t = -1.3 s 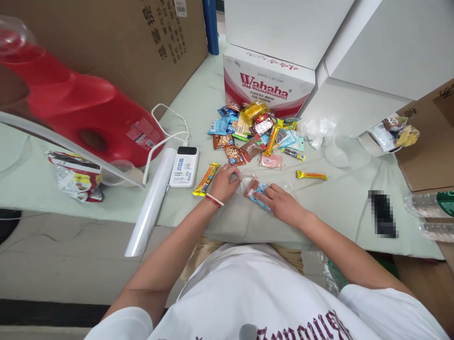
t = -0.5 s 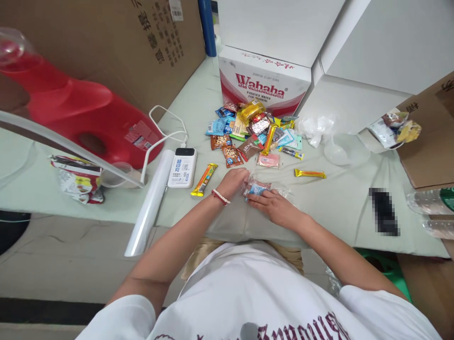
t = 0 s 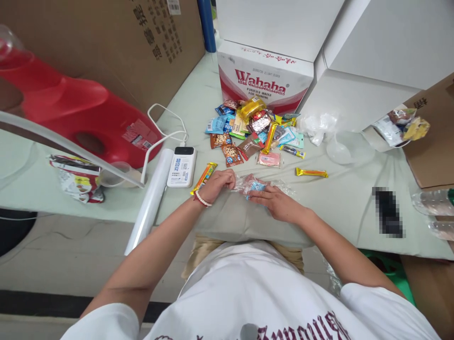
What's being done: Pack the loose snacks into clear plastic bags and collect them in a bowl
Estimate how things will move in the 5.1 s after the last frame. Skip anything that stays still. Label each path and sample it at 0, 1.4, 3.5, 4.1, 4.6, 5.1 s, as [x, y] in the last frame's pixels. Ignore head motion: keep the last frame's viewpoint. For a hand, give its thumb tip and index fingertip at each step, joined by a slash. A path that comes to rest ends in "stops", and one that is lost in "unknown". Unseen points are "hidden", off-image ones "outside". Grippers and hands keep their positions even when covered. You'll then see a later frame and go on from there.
blue and brown snack packet in clear plastic: [254, 187] [264, 191] [339, 149] stops
clear plastic wrap sheet: hidden hidden hidden [276, 186] [266, 187] [267, 195]
left hand: [240, 177]/[232, 186] [263, 198]/[272, 195] [232, 219]/[241, 217] [274, 192]/[273, 191] [243, 185]/[248, 182] [257, 180]/[253, 185]
right hand: [269, 204]/[248, 199] [272, 184]/[271, 185] unknown

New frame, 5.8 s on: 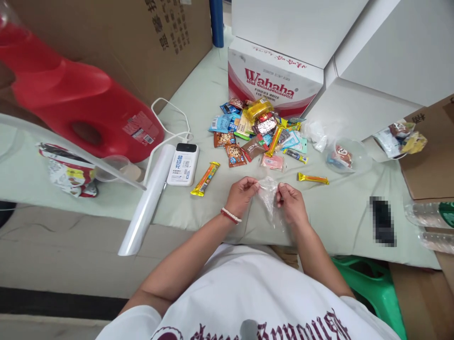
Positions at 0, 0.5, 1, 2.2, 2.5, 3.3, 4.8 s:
clear plastic wrap sheet: [269, 196] [267, 197] [278, 206] [259, 152] [258, 149] [275, 185] [277, 165]
left hand: [262, 183]/[258, 185] [261, 182]/[255, 183] [263, 203]/[260, 197] [248, 159]/[246, 170] [245, 158]/[243, 167] [252, 184]/[250, 184] [252, 147]/[248, 155]
right hand: [279, 182]/[278, 195] [278, 183]/[278, 182] [292, 181]/[290, 183] [259, 170]/[261, 175] [257, 168]/[260, 172] [318, 172]/[310, 181] [304, 160]/[300, 167]

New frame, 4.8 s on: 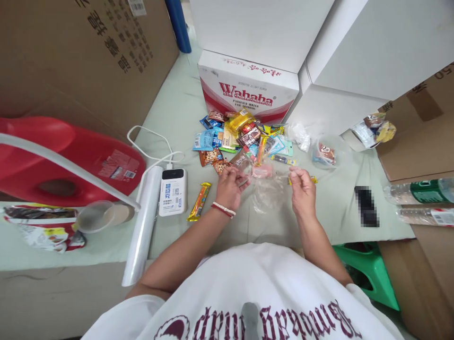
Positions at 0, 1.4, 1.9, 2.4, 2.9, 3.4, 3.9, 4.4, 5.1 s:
clear plastic wrap sheet: [267, 187] [255, 205] [271, 207] [272, 208] [263, 210] [263, 210] [263, 210] [263, 210] [253, 208]
red-edged brown snack packet: [242, 161] [242, 161] [242, 161] [242, 161] [242, 161] [242, 161] [242, 161] [250, 152] [255, 205]
small white and dark snack packet: hidden hidden hidden hidden [278, 146] [286, 147] [261, 161] [255, 152] [254, 205]
left hand: [240, 167]/[237, 174] [234, 214]/[228, 220] [244, 206]/[251, 204] [255, 212]/[254, 191] [240, 213]/[239, 193] [240, 215]/[240, 195] [243, 227]/[242, 206] [245, 225]/[237, 199] [223, 246]/[238, 241]
right hand: [290, 173]/[288, 177] [271, 218]/[263, 213] [298, 201]/[287, 197] [304, 203]/[307, 191] [275, 149]/[275, 148] [283, 156]/[287, 148] [260, 170]/[258, 157] [260, 165]/[253, 146] [285, 238]/[278, 232]

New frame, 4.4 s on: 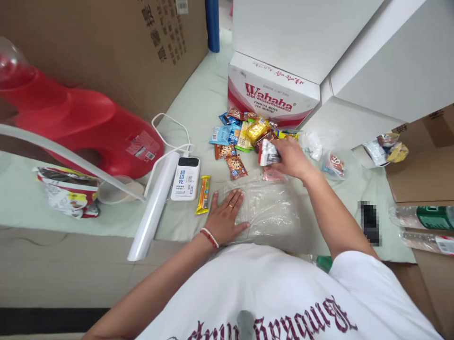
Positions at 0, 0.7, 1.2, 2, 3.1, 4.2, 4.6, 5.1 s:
clear plastic wrap sheet: [270, 212] [260, 206] [260, 199] [262, 199] [275, 204] [290, 197] [361, 160] [340, 164]
red-edged brown snack packet: [265, 152] [262, 203] [262, 203] [262, 203] [266, 201] [290, 197] [361, 160] [340, 164]
small white and dark snack packet: [270, 153] [262, 203] [262, 203] [262, 203] [266, 201] [290, 197] [361, 160] [340, 164]
left hand: [249, 222]/[245, 196] [226, 238]/[241, 236] [230, 203]/[227, 205] [251, 207]/[262, 199] [261, 202]/[263, 205] [274, 213]/[272, 184] [239, 212]/[236, 201] [235, 218]/[237, 211]
right hand: [272, 166]/[268, 147] [288, 240]/[281, 233] [288, 202]/[288, 207] [260, 178]/[259, 178] [263, 219]/[252, 216] [298, 198]/[294, 192] [365, 164]/[358, 164] unknown

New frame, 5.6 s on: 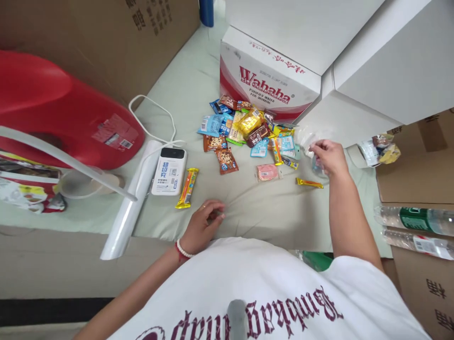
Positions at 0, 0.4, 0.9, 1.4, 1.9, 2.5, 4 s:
clear plastic wrap sheet: [309, 144] [266, 195] [251, 202] [257, 195] [250, 187] [253, 184] [248, 187]
left hand: [225, 214]/[227, 210] [262, 188]/[260, 188] [244, 182]/[239, 178] [256, 204]/[256, 206] [238, 179]/[238, 184] [229, 167]/[225, 176] [240, 180]/[237, 187]
right hand: [309, 147]/[309, 150] [270, 198]/[272, 203] [261, 195]/[261, 196] [267, 188]/[267, 190] [265, 193]/[265, 194] [268, 191]/[268, 194] [267, 176]/[263, 170]

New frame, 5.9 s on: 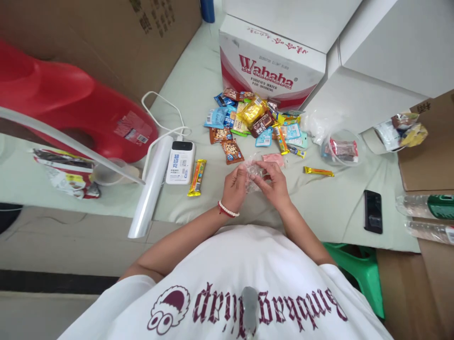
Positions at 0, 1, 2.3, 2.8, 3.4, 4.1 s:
clear plastic wrap sheet: [254, 173] [252, 178] [252, 172] [246, 177] [244, 181] [263, 188]
left hand: [243, 164]/[252, 172] [239, 162]/[243, 177] [232, 158]/[227, 169] [228, 156]/[222, 166] [225, 155]/[222, 164] [248, 190]/[254, 185]
right hand: [252, 176]/[252, 166] [266, 171]/[266, 173] [260, 180]/[262, 181] [275, 183]/[277, 186] [256, 188]/[258, 188] [286, 202]/[286, 204]

